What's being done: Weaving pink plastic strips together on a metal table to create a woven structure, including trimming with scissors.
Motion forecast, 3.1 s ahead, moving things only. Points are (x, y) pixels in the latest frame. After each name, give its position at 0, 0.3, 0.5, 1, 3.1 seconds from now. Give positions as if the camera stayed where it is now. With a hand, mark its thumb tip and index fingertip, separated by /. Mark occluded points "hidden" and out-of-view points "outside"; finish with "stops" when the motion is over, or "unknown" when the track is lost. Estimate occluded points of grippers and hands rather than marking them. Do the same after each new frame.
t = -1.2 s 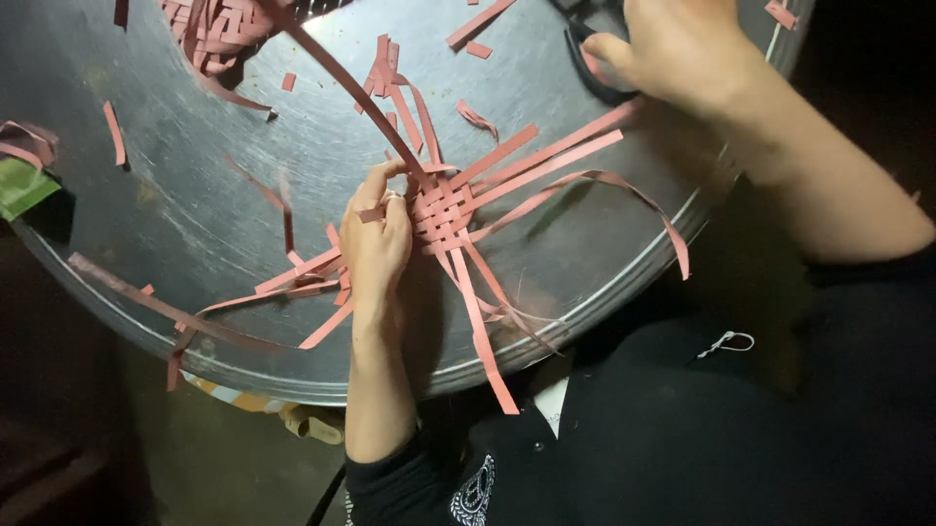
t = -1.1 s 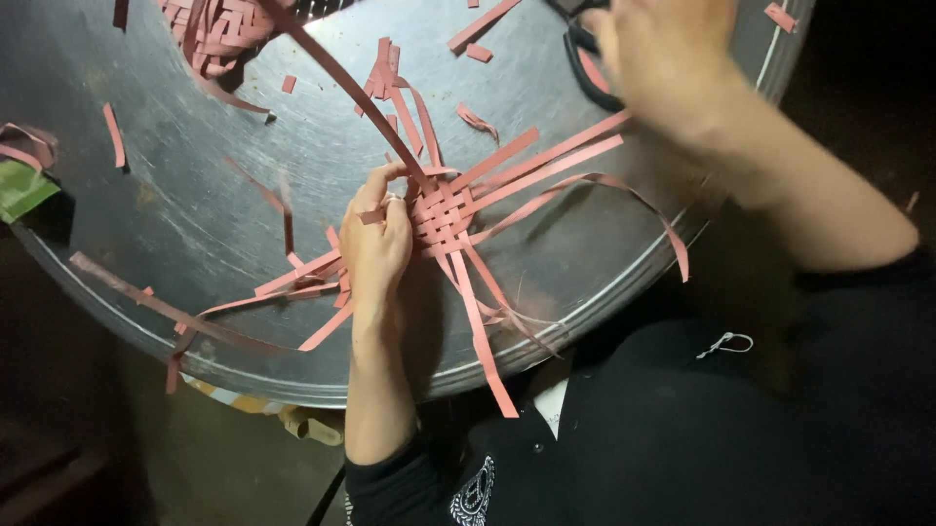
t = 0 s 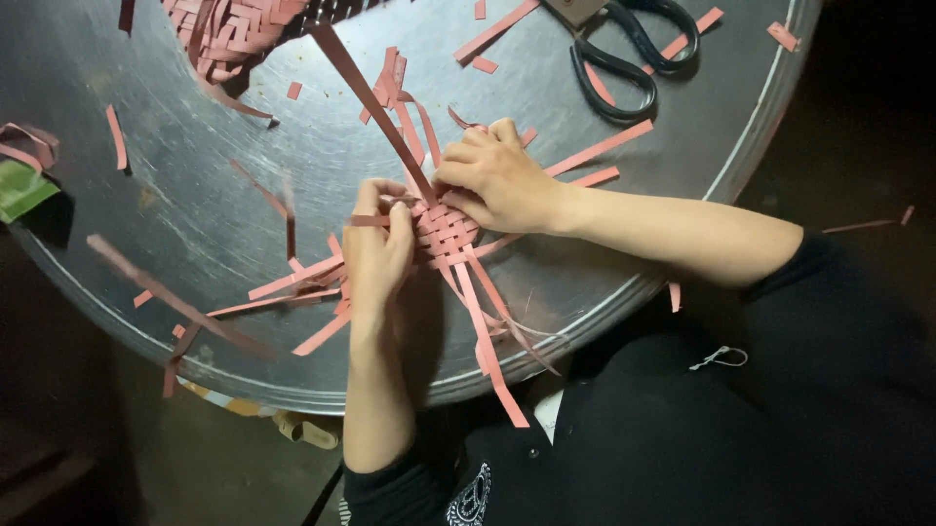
left hand: (401, 212)/(405, 195) (316, 186)/(271, 183) (345, 205)/(277, 184) (373, 230)/(368, 191) (452, 191)/(427, 202)
right hand: (445, 200)/(442, 189) (448, 199)/(444, 188) (446, 200)/(446, 188) (451, 201)/(448, 192) (519, 25)/(508, 19)

